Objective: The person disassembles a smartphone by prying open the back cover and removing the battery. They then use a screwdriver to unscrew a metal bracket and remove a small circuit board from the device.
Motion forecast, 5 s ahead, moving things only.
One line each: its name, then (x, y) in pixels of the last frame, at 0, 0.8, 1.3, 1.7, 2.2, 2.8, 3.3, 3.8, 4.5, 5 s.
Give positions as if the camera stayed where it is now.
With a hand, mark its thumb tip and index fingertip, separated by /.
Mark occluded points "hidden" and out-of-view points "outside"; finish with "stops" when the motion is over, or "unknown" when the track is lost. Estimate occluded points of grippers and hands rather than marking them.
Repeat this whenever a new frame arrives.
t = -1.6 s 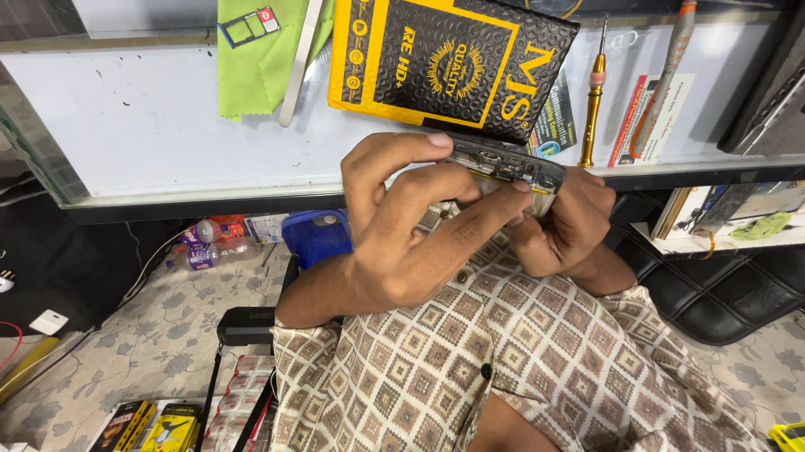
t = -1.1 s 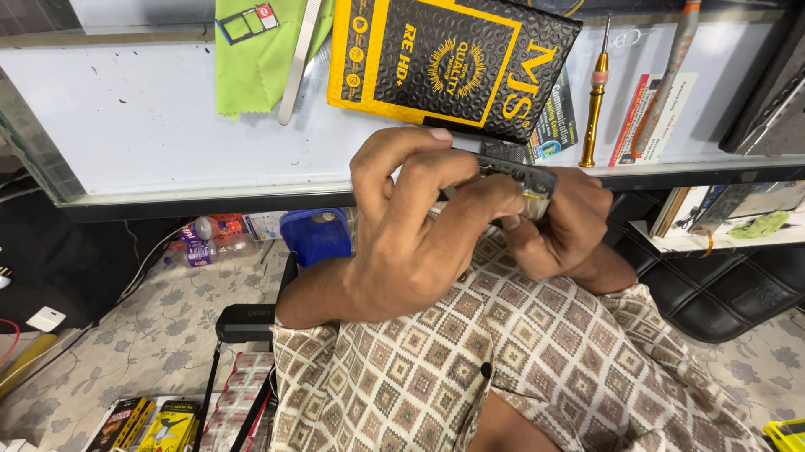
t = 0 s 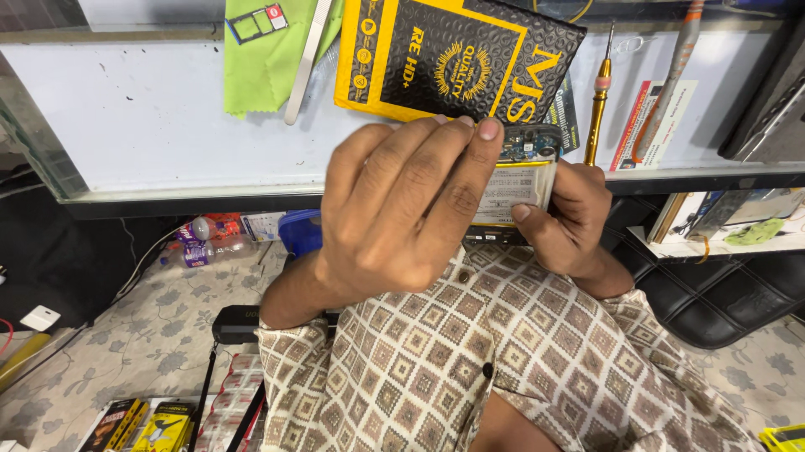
opened smartphone with exposed battery: (503, 186) (519, 173) (523, 155) (513, 156) (510, 157) (508, 156) (510, 155) (506, 155) (511, 166) (513, 184)
small teal circuit board: (521, 147) (521, 145) (526, 188) (532, 212) (535, 217) (533, 218) (537, 234) (538, 230) (440, 204) (454, 200)
left hand: (469, 160)/(493, 118) (492, 165)/(485, 147) (471, 221)/(491, 216) (477, 202)/(502, 234) (474, 215)/(501, 238) (476, 235)/(497, 243) (474, 215)/(500, 252) (478, 213)/(502, 252) (413, 211)/(400, 214) (414, 219)/(411, 225)
right hand: (524, 202)/(511, 174) (533, 193)/(515, 166) (555, 176)/(532, 144) (553, 179)/(532, 152) (551, 181)/(530, 158) (550, 181)/(528, 152) (552, 181)/(527, 154) (550, 179)/(526, 154) (552, 194)/(531, 165) (558, 213)/(543, 178)

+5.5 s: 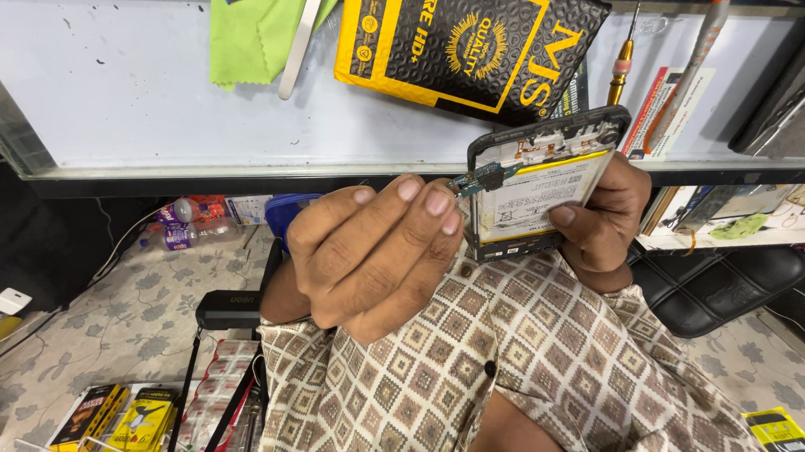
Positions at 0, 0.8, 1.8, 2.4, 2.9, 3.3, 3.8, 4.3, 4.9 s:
opened smartphone with exposed battery: (541, 187) (540, 177) (530, 105) (552, 149) (550, 80) (498, 73) (495, 60) stops
small teal circuit board: (482, 180) (482, 181) (409, 179) (398, 179) (429, 173) (437, 170) (458, 167) (477, 176) (486, 201)
left hand: (446, 210)/(458, 222) (445, 224)/(457, 228) (382, 225)/(382, 224) (372, 222)/(369, 223) (392, 210)/(391, 220) (395, 205)/(398, 222) (427, 205)/(414, 209) (452, 208)/(416, 197) (449, 221)/(400, 182)
right hand: (569, 212)/(556, 169) (568, 205)/(553, 169) (573, 121)/(592, 31) (596, 148)/(627, 78) (580, 97)/outside (521, 88)/outside (500, 84)/(509, 25) (490, 184)/(513, 149) (495, 194)/(519, 199)

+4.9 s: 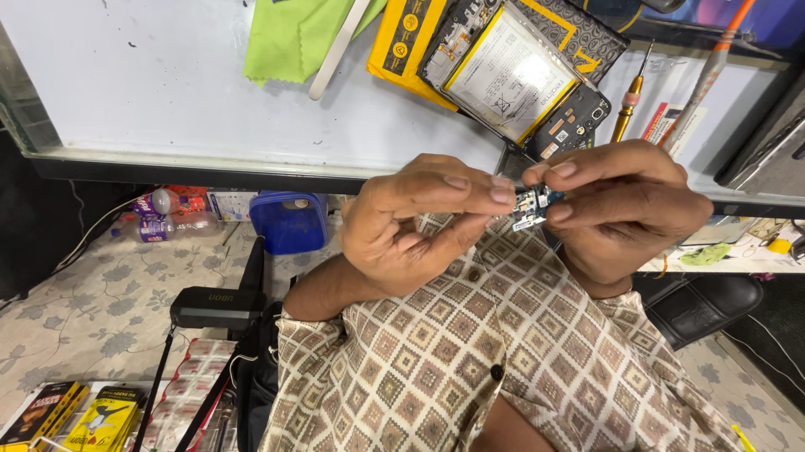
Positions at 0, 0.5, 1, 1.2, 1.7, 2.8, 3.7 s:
small teal circuit board: (532, 206) (533, 212) (533, 216) (533, 214) (535, 199) (542, 209) (563, 221)
left hand: (494, 224)/(462, 179) (496, 226)/(465, 181) (493, 228)/(467, 188) (490, 225)/(469, 184) (494, 216)/(462, 178) (510, 241)/(490, 198) (546, 260)/(526, 226)
right hand: (535, 201)/(558, 207) (534, 209)/(561, 214) (542, 227)/(565, 226) (543, 224)/(564, 227) (544, 213)/(573, 218) (537, 216)/(572, 189) (543, 243)/(578, 227)

